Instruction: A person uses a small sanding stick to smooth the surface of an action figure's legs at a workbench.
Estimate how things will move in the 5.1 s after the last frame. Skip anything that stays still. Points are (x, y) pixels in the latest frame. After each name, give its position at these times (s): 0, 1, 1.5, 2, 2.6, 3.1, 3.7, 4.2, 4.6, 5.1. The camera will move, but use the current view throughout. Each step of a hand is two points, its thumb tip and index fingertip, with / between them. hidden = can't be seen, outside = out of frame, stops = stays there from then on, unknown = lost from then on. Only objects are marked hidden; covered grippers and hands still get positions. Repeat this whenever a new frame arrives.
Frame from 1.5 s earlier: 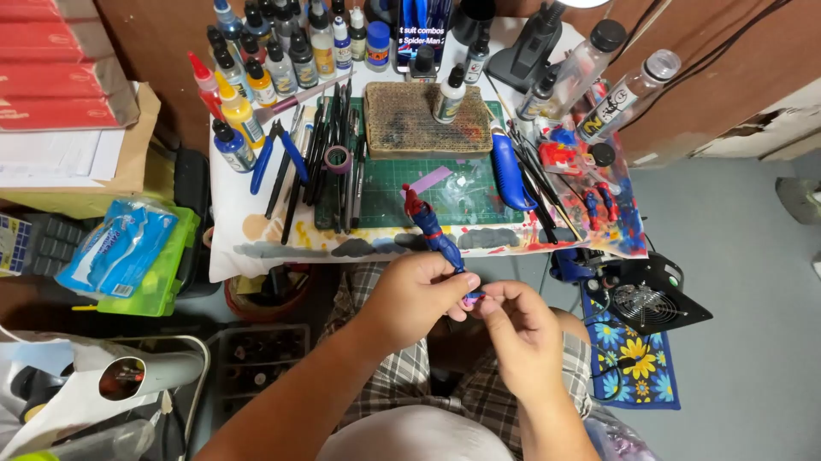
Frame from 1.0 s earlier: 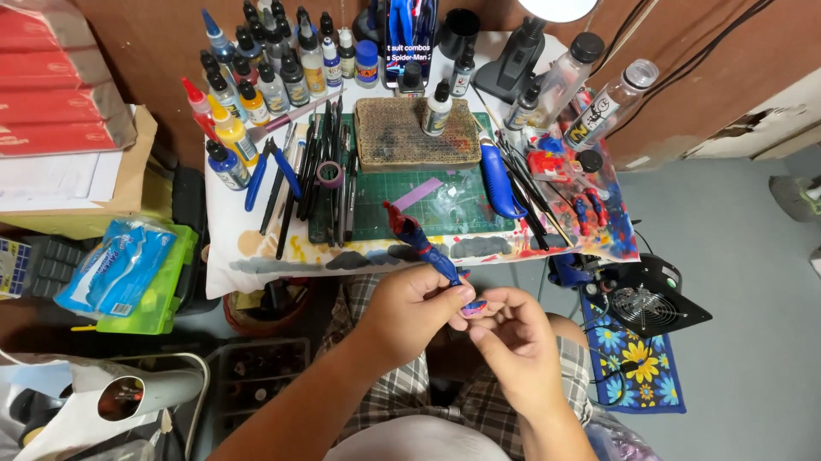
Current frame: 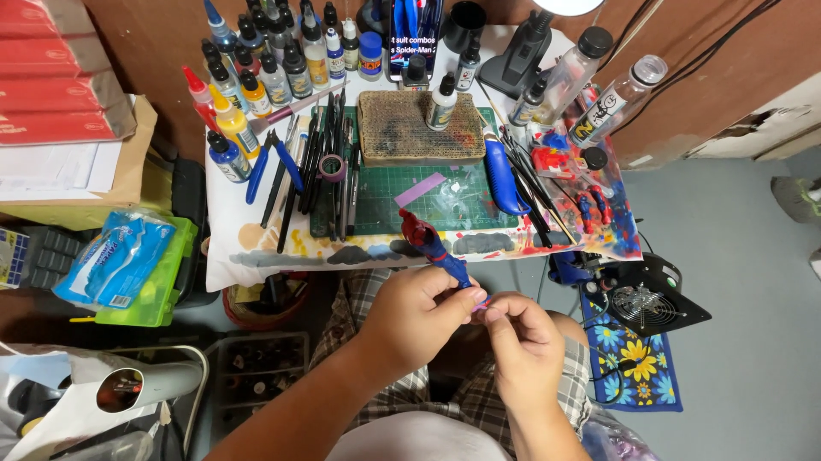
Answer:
small red and blue Spider-Man action figure: (443, 259) (447, 261) (442, 257) (438, 253) (433, 249) (433, 244) (443, 247) (442, 252) (401, 234) (340, 209)
left hand: (476, 293)/(475, 308) (474, 293)/(450, 320) (474, 293)/(445, 319) (476, 293)/(472, 307) (474, 288)/(471, 306) (475, 282)/(474, 301) (482, 289)/(483, 305) (480, 290)/(486, 300) (442, 259)/(446, 262) (382, 232)/(389, 235)
right hand: (494, 312)/(490, 317) (490, 312)/(485, 316) (488, 310)/(484, 312) (478, 312)/(480, 295) (486, 309)/(478, 299) (502, 302)/(478, 294) (482, 316)/(484, 307) (504, 311)/(483, 305) (515, 306)/(501, 297) (488, 301)/(480, 294)

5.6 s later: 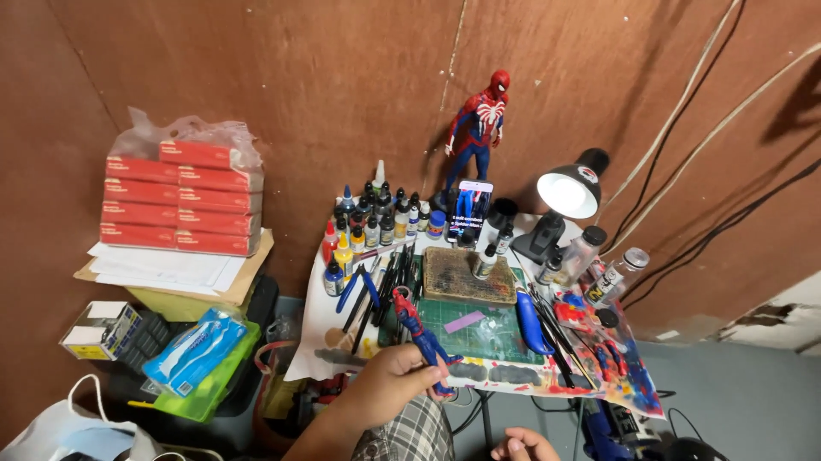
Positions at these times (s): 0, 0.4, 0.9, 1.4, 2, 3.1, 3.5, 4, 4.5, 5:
small red and blue Spider-Man action figure: (419, 333) (443, 388) (444, 395) (441, 262) stops
blue utility knife: (530, 323) (530, 323) (530, 323) (530, 323) (523, 316) (481, 349) (481, 351) (483, 347) stops
left hand: (441, 370)/(448, 376) (451, 433)/(455, 440) (448, 430)/(447, 444) (438, 287)/(429, 290) (436, 333)/(439, 333) (433, 339)/(429, 338) (438, 346)/(430, 341) stops
right hand: (508, 440)/(503, 434) (475, 434)/(477, 411) (442, 422)/(443, 428) (449, 290)/(459, 296) (521, 336)/(537, 326) (501, 378)/(498, 351) (501, 383)/(495, 356) (503, 376)/(498, 349) (501, 380)/(496, 353) (505, 373)/(500, 347)

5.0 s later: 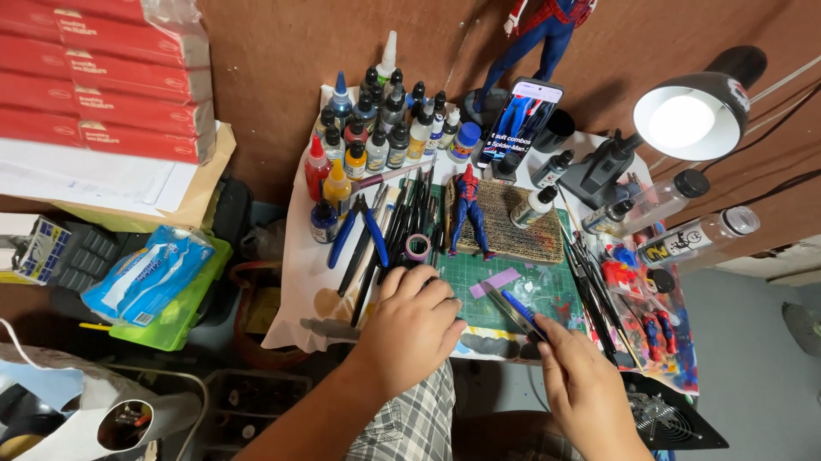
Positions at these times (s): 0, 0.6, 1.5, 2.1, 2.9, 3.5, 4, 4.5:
blue utility knife: (521, 315) (526, 325) (523, 318) (548, 336) (524, 340) (517, 338) (533, 347) (546, 364)
left hand: (465, 320)/(454, 312) (464, 320)/(455, 311) (464, 319)/(456, 308) (465, 313)/(460, 308) (465, 317)/(474, 296) (463, 310)/(475, 289) (452, 294)/(465, 286) (463, 217)/(441, 228)
right hand: (543, 351)/(539, 316) (550, 367)/(543, 330) (543, 356)/(535, 321) (564, 358)/(562, 327) (547, 359)/(536, 332) (540, 356)/(531, 325) (555, 377)/(547, 338) (563, 389)/(547, 351)

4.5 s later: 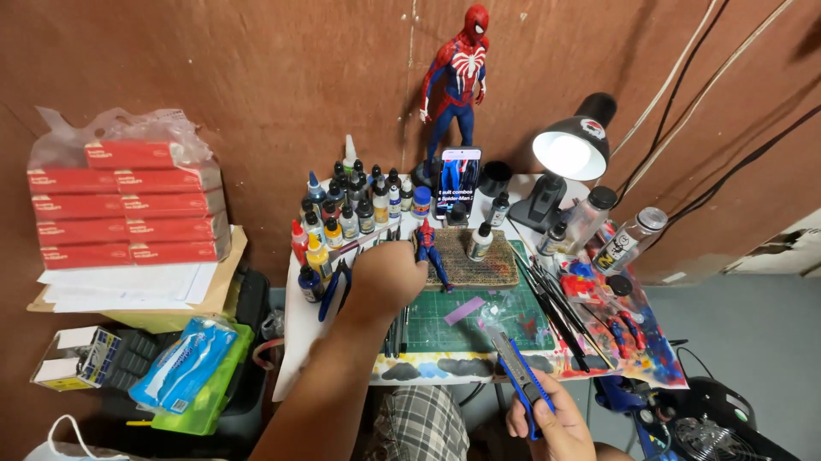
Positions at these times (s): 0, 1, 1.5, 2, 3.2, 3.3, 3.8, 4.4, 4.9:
small red and blue Spider-Man action figure: (427, 251) (442, 319) (465, 364) (471, 378) (479, 387) stops
blue utility knife: (521, 378) (565, 457) outside outside outside stops
tiny piece of purple tape: hidden hidden (541, 438) (524, 444) hidden hidden hidden hidden hidden
left hand: (423, 262)/(408, 275) (455, 347)/(466, 342) (494, 400)/(493, 398) (492, 404)/(490, 413) (499, 413)/(499, 417) (499, 413)/(499, 416) (499, 415)/(498, 418) stops
right hand: (539, 398)/(525, 368) outside/(554, 445) outside outside outside stops

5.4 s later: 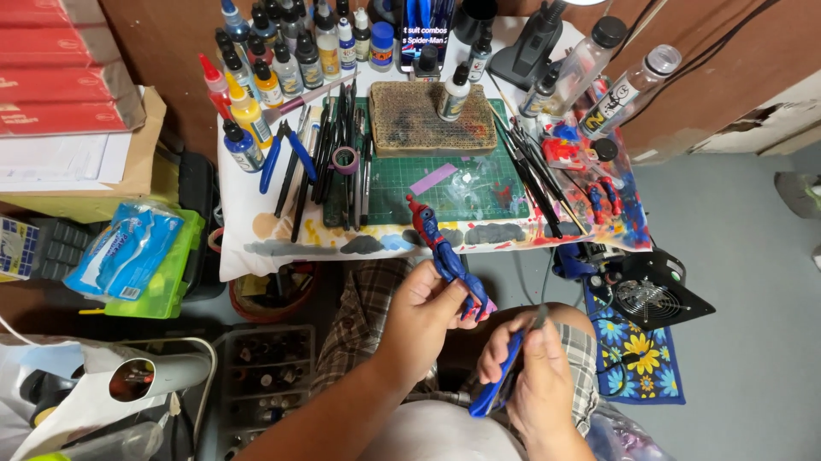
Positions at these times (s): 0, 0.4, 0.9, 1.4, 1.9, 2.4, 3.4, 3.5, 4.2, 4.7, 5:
small red and blue Spider-Man action figure: (445, 259) (452, 264) (462, 272) (454, 265) (422, 253) (384, 160) (415, 153) (416, 153) (417, 152) (401, 128) (363, 147)
blue utility knife: (503, 368) (512, 334) (505, 329) (512, 332) (497, 361) (477, 306) (445, 256) (446, 257) (442, 253) (438, 243) (468, 278)
left hand: (466, 280)/(465, 286) (471, 286)/(471, 289) (480, 294)/(479, 297) (470, 291)/(473, 290) (444, 276)/(440, 279) (397, 187)/(388, 205) (413, 178)/(399, 191) (414, 179)/(399, 191) (415, 181)/(400, 193) (397, 160)/(390, 173) (388, 177)/(395, 189)
right hand: (531, 337)/(510, 330) (491, 318)/(512, 299) (499, 303)/(507, 288) (487, 322)/(506, 298) (492, 334)/(492, 323) (474, 286)/(471, 261) (438, 226)/(435, 213) (438, 226)/(434, 213) (435, 223)/(434, 209) (436, 209)/(433, 189) (474, 252)/(468, 224)

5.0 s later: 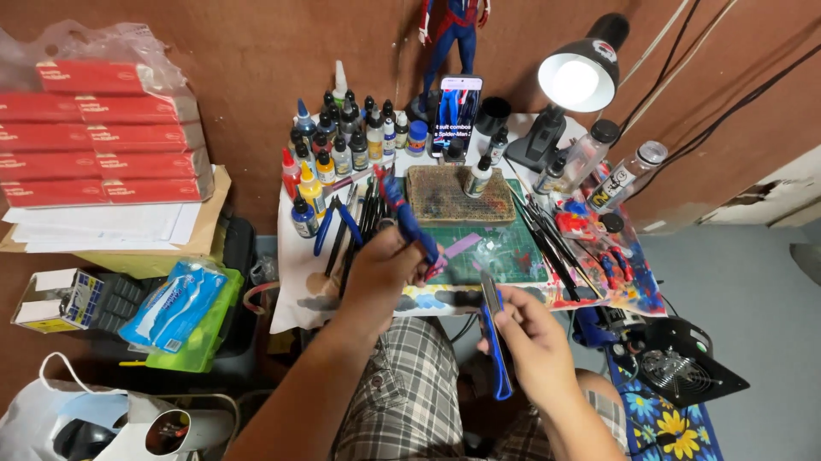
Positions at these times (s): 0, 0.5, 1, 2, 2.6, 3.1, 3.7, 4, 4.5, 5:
small red and blue Spider-Man action figure: (408, 222) (450, 292) (455, 322) (456, 342) (456, 339) stops
blue utility knife: (496, 337) (528, 405) (521, 417) (524, 423) (518, 423) (514, 425) stops
left hand: (428, 246)/(433, 256) (478, 307)/(482, 306) (504, 335)/(495, 326) (505, 350)/(483, 338) (502, 347)/(479, 334) stops
right hand: (501, 313)/(495, 287) (543, 371)/(530, 361) (533, 376)/(515, 391) (531, 371)/(520, 390) (524, 368)/(512, 387) (518, 370)/(509, 388) (517, 369)/(510, 390) (516, 369)/(510, 389) (516, 369)/(506, 386) (515, 368)/(513, 393)

